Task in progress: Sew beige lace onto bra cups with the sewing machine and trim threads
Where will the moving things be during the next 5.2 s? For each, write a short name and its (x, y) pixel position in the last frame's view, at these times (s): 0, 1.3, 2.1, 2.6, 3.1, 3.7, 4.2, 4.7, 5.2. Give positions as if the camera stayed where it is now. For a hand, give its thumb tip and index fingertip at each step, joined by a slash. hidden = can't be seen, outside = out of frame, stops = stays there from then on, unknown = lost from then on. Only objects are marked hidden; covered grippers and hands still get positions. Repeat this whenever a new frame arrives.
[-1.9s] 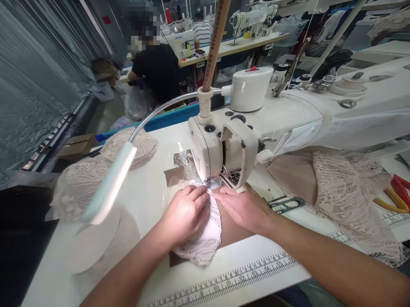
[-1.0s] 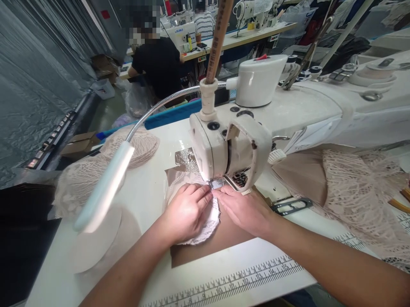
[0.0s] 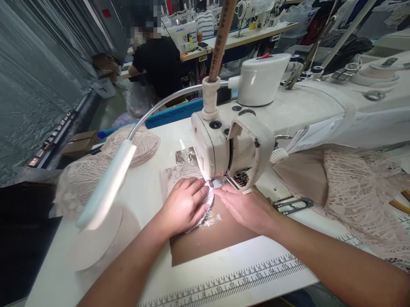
beige lace bra cup: (188, 200) (187, 201) (186, 198) (183, 197) (183, 195) (176, 191) (171, 179) (161, 185) (161, 185)
beige lace bra cup: (101, 239) (101, 239) (101, 239) (101, 239) (101, 239) (101, 239) (101, 239) (96, 256) (217, 244)
left hand: (208, 204)/(212, 189) (210, 216)/(211, 209) (211, 207)/(215, 193) (209, 206)/(213, 197) (212, 208)/(216, 198) (203, 195)/(206, 184) (186, 182)/(187, 171) (86, 250)/(80, 256) (202, 229)/(206, 214)
right hand: (225, 196)/(214, 193) (227, 201)/(216, 197) (228, 203)/(218, 202) (227, 202)/(217, 200) (228, 205)/(219, 204) (227, 198)/(213, 192) (225, 200)/(213, 195) (226, 200)/(214, 197) (228, 213)/(234, 221)

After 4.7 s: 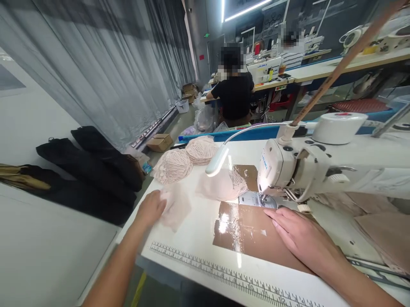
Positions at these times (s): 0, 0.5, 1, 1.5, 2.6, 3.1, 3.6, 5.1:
beige lace bra cup: (172, 206) (260, 247) (259, 243) (259, 243) (250, 228) (243, 221) (240, 219) (238, 209)
left hand: (170, 199)/(164, 201) (248, 227)/(255, 219) (272, 214)/(265, 205) (254, 208)/(251, 210) (254, 217)/(262, 208) (258, 215)/(265, 213) (260, 219)/(262, 214) (253, 213)/(262, 209)
right hand: (278, 218)/(265, 212) (280, 225)/(283, 238) (272, 230)/(278, 241) (272, 227)/(276, 229) (272, 219)/(266, 208) (281, 218)/(269, 215) (281, 220)/(268, 216) (280, 217)/(266, 209)

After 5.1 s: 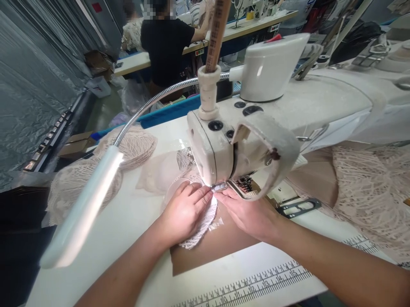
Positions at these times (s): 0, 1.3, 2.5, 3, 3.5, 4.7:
left hand: (205, 208)/(212, 198) (199, 212)/(196, 212) (211, 217)/(218, 201) (211, 214)/(214, 196) (205, 220)/(213, 206) (207, 225)/(216, 218)
right hand: (229, 200)/(216, 196) (231, 211)/(219, 213) (232, 210)/(218, 208) (229, 203)/(215, 196) (233, 214)/(217, 215) (231, 220)/(223, 223)

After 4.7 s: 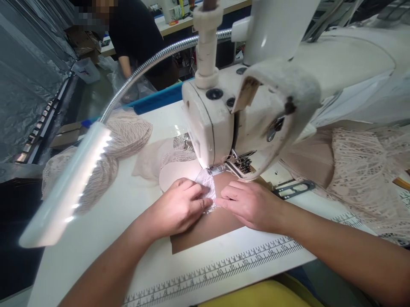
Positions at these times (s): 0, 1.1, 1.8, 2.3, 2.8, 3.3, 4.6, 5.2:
beige lace bra cup: (187, 189) (187, 192) (186, 189) (183, 184) (181, 181) (180, 183) (187, 191) (188, 188)
left hand: (204, 207)/(213, 201) (200, 191)/(202, 191) (197, 196)/(212, 184) (198, 188)/(210, 180) (194, 181)/(206, 173) (193, 183)/(204, 172) (212, 196)/(216, 183) (212, 199)/(214, 183)
right hand: (228, 203)/(220, 205) (229, 203)/(226, 206) (231, 193)/(219, 192) (229, 186)/(214, 180) (229, 186)/(214, 181) (227, 187)/(214, 183) (227, 191)/(220, 191) (230, 197)/(220, 196)

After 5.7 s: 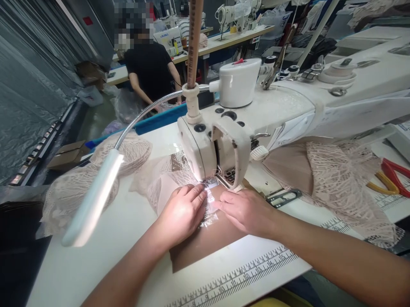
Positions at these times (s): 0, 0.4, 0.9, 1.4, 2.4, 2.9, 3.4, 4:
beige lace bra cup: (182, 199) (179, 196) (173, 189) (193, 243) (204, 258) (208, 265) (213, 264) (218, 265)
black thread snips: (284, 197) (284, 197) (284, 197) (273, 204) (223, 221) stops
left hand: (206, 206)/(210, 195) (198, 196)/(202, 187) (193, 194)/(194, 182) (200, 280)/(215, 260) (200, 217)/(200, 217) (203, 221)/(211, 215) (205, 221)/(213, 220) (208, 223)/(209, 235)
right hand: (226, 207)/(217, 207) (221, 202)/(210, 199) (220, 202)/(207, 197) (292, 205)/(269, 199) (222, 223)/(208, 206) (222, 221)/(211, 204) (222, 219)/(211, 205) (223, 222)/(207, 214)

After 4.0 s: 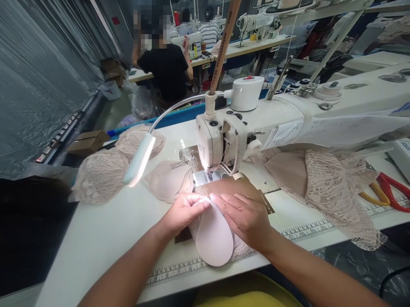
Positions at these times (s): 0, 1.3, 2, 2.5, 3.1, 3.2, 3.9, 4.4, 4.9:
beige lace bra cup: (215, 234) (213, 237) (212, 234) (213, 236) (213, 241) (213, 241) (207, 240) (206, 239) (206, 236)
black thread snips: (222, 201) (223, 204) (222, 202) (224, 203) (232, 204) (248, 204) (223, 209) (219, 199) (211, 197)
left hand: (211, 202)/(210, 213) (212, 202)/(216, 202) (210, 200)/(217, 199) (212, 202)/(215, 208) (215, 206)/(214, 213) (214, 205)/(212, 212) (201, 194)/(198, 200) (198, 190)/(198, 195) (196, 188)/(197, 193)
right hand: (222, 204)/(210, 197) (223, 207)/(216, 193) (223, 204)/(218, 191) (223, 204)/(214, 195) (231, 201)/(227, 201) (239, 201)/(234, 202) (221, 214)/(210, 200) (217, 200)/(208, 193) (208, 198)/(199, 200)

